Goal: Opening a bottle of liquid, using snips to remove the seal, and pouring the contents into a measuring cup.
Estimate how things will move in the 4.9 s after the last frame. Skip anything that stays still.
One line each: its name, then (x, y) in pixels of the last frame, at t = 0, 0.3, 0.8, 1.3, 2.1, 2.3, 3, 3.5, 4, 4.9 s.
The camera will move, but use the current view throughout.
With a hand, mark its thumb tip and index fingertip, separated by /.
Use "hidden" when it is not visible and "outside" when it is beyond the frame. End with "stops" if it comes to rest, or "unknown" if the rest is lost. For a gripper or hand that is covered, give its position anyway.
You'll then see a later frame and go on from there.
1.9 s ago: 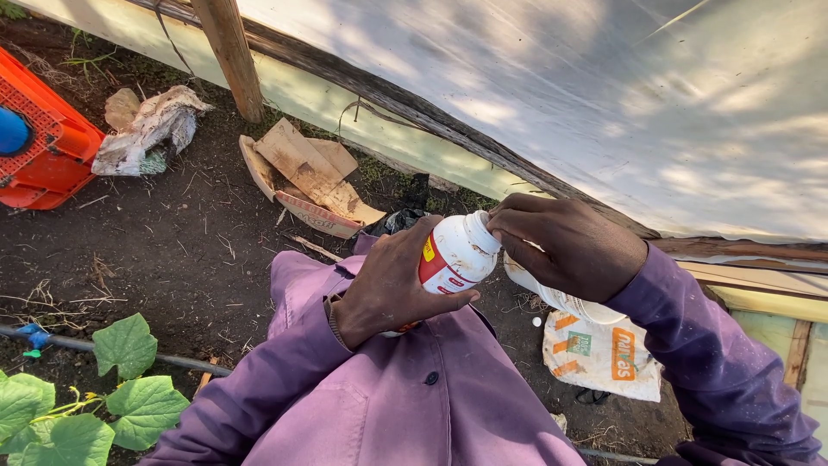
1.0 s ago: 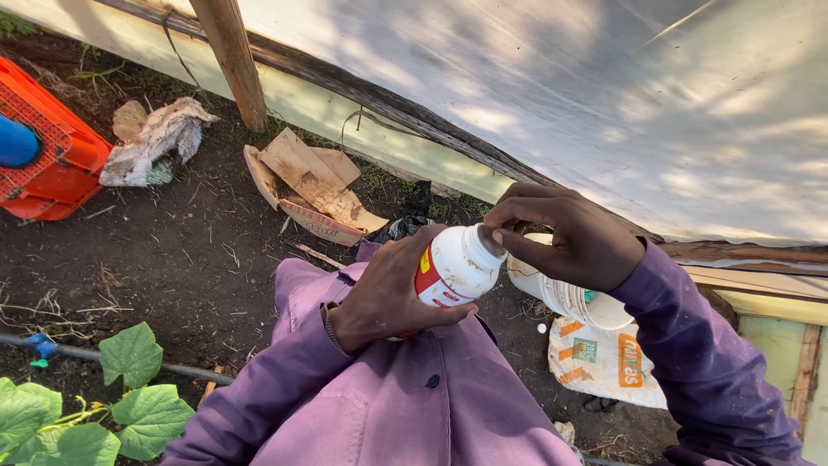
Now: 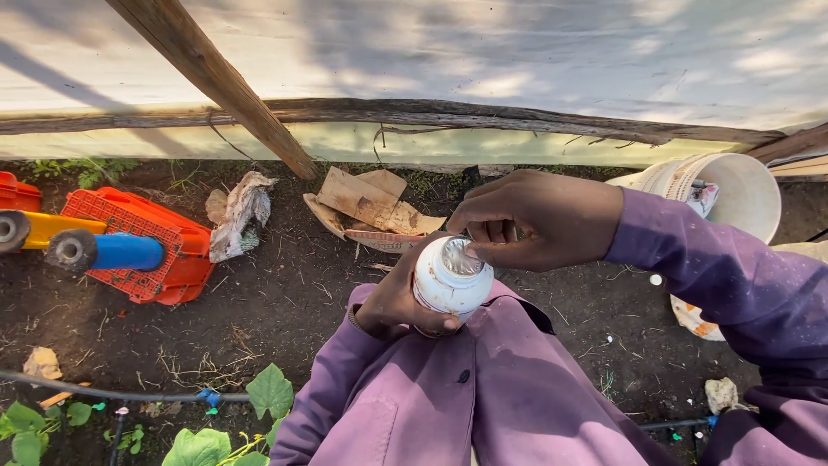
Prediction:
white plastic bottle with red label: (450, 280) (446, 283) (448, 283) (446, 282) (443, 278) (443, 277) (443, 271) (442, 268) (443, 263) (444, 257)
left hand: (453, 330)/(461, 255) (450, 329)/(460, 252) (451, 324)/(456, 237) (451, 319)/(456, 232) (456, 310)/(457, 231) (456, 309)/(460, 231) (455, 306)/(459, 235) (457, 302)/(461, 231) (459, 296)/(460, 226) (458, 290)/(458, 221)
right hand: (468, 247)/(461, 243) (476, 261)/(451, 258) (472, 276)/(451, 254) (459, 279)/(450, 258) (460, 264)/(450, 245) (463, 266)/(451, 243) (472, 251)/(485, 255) (474, 254)/(486, 260) (467, 233)/(496, 255) (468, 226)/(495, 245)

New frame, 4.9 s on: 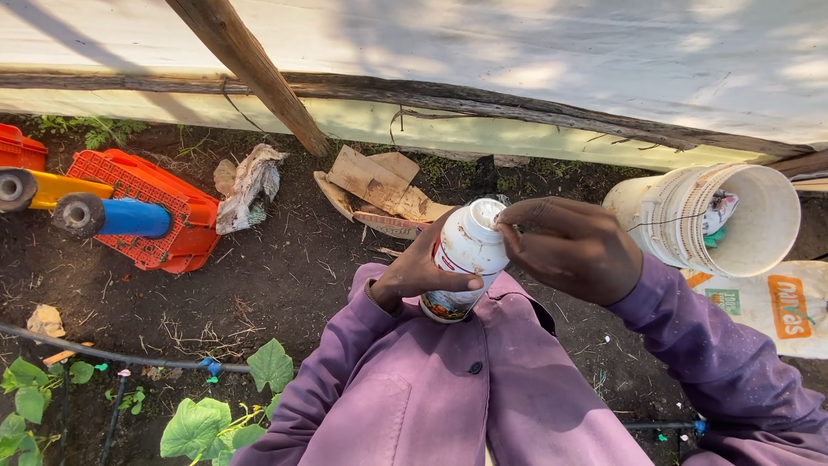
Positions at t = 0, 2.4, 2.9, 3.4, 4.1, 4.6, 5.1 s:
white plastic bottle with red label: (466, 258) (423, 237) (415, 231) (437, 249) (445, 258) (434, 257) (437, 257)
red-handled snips: hidden hidden hidden (441, 168) (482, 243) (486, 268) (461, 279)
left hand: (478, 293)/(483, 221) (433, 237)/(433, 230) (427, 223)/(428, 225) (449, 259)/(440, 235) (451, 273)/(454, 249) (435, 277)/(434, 251) (451, 271)/(454, 268)

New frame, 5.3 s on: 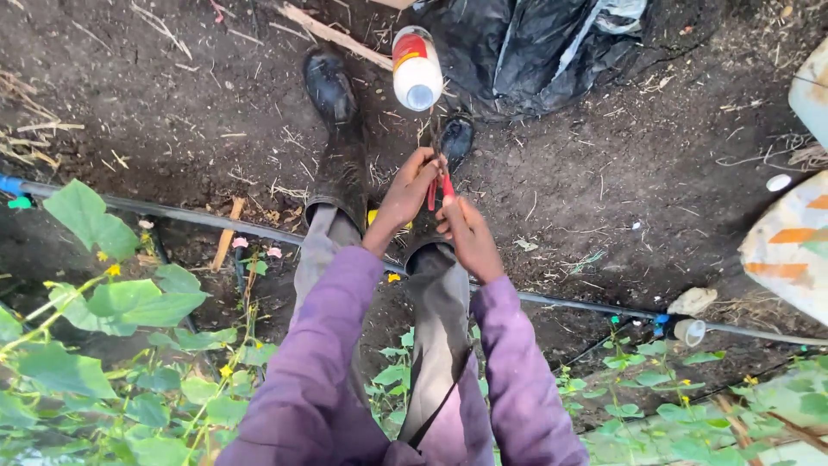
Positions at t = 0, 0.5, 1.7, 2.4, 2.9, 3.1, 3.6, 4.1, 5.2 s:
red-handled snips: (439, 166) (442, 163) (435, 134) (432, 136) (443, 136) (448, 130) (449, 119) (450, 111) (445, 115)
left hand: (438, 164)/(447, 160) (441, 159)/(446, 156) (411, 95)/(417, 67) (409, 88)/(418, 65) (408, 86)/(415, 62) (404, 89)/(415, 59) (403, 79)/(414, 58) stops
right hand: (446, 196)/(437, 213) (438, 171)/(428, 184) (433, 149)/(428, 173) (427, 145)/(423, 165) (438, 145)/(441, 165) (444, 140)/(449, 158) (449, 130)/(455, 143) (453, 121)/(456, 133) (446, 123)/(451, 138)

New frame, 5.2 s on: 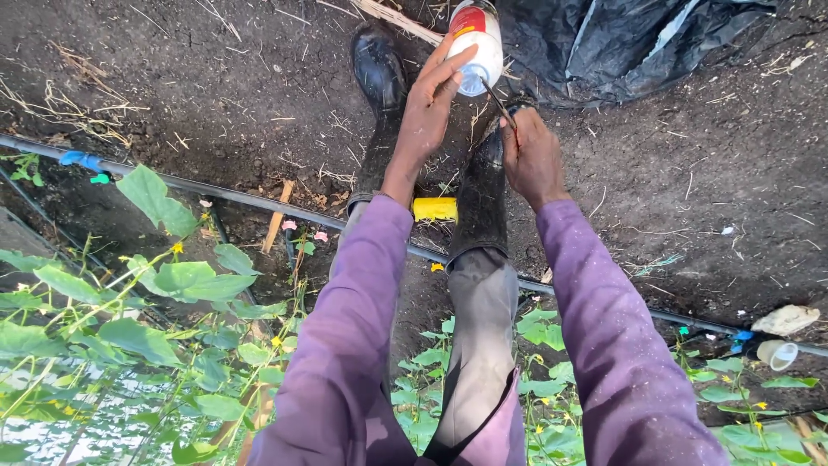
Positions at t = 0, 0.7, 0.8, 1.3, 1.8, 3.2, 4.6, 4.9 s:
white plastic bottle with red label: (476, 45) (478, 44) (478, 43) (470, 44) (454, 36) stops
red-handled snips: (505, 111) (510, 104) (510, 105) (497, 76) (489, 52) (509, 93) (487, 52) (520, 41)
left hand: (461, 73)/(474, 48) (464, 69)/(475, 43) (463, 70)/(474, 43) (460, 88)/(473, 46) (453, 87)/(467, 45) (450, 94)/(468, 53) stops
right hand: (506, 121)/(509, 137) (516, 117)/(523, 133) (518, 120)/(525, 137) (475, 91)/(487, 100) (468, 71)/(481, 89) (464, 111)/(476, 114) (482, 71)/(485, 85) (496, 71)/(502, 83)

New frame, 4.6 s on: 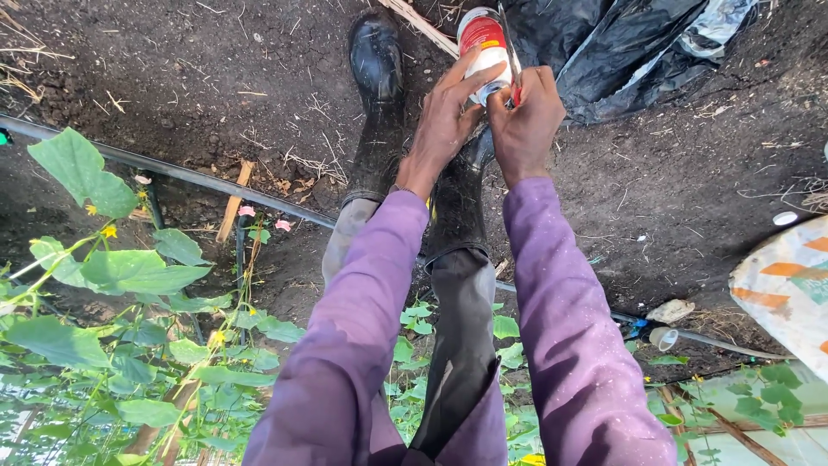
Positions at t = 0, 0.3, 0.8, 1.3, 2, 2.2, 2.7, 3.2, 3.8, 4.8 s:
white plastic bottle with red label: (485, 53) (490, 54) (493, 56) (498, 57) (495, 55) (495, 59) (491, 69) (519, 68) (525, 219) (656, 431)
red-handled snips: (515, 70) (544, 65) (537, 64) (519, 94) (564, 133) (609, 107) (644, 60) (590, 83) (649, 2) outside
left hand: (469, 111)/(504, 65) (474, 106)/(502, 63) (486, 103)/(504, 62) (479, 105)/(504, 63) (475, 105)/(501, 60) (474, 107)/(493, 52) (481, 88)/(500, 38) (526, 93)/(533, 41) (524, 252)/(540, 187) (620, 450)/(698, 419)
right hand: (506, 86)/(510, 100) (517, 88)/(525, 101) (513, 84)/(524, 101) (488, 111)/(496, 116) (528, 143)/(538, 142) (571, 117)/(584, 115) (677, 29)/(722, 28) (601, 88)/(595, 108) (687, 51)/(682, 71) (539, 367)/(615, 331)

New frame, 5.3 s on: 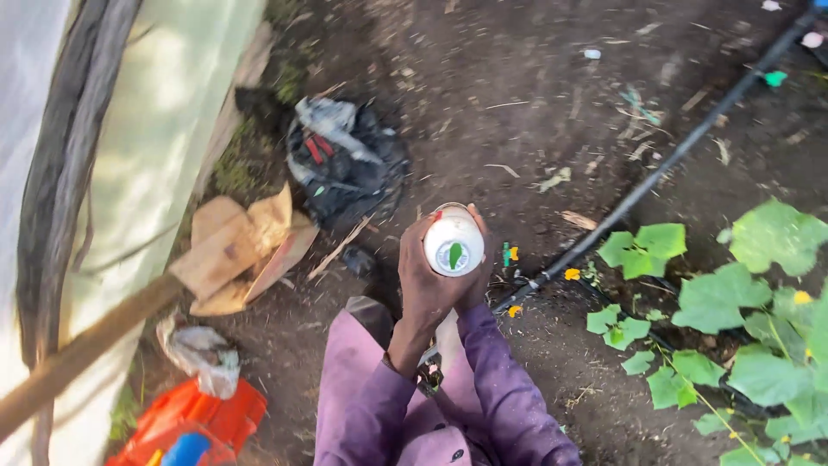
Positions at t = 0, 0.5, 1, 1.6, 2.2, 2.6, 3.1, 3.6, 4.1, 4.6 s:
white plastic bottle with red label: (454, 241) (653, 168) outside outside outside outside outside outside outside outside
white shopping bag with orange print: outside outside outside outside outside outside outside (527, 7) stops
left hand: (477, 263)/(432, 221) (681, 218)/(643, 125) outside outside outside outside unknown
right hand: (468, 235)/(464, 218) (621, 181)/(605, 165) (712, 50)/(711, 26) outside outside outside outside outside outside outside

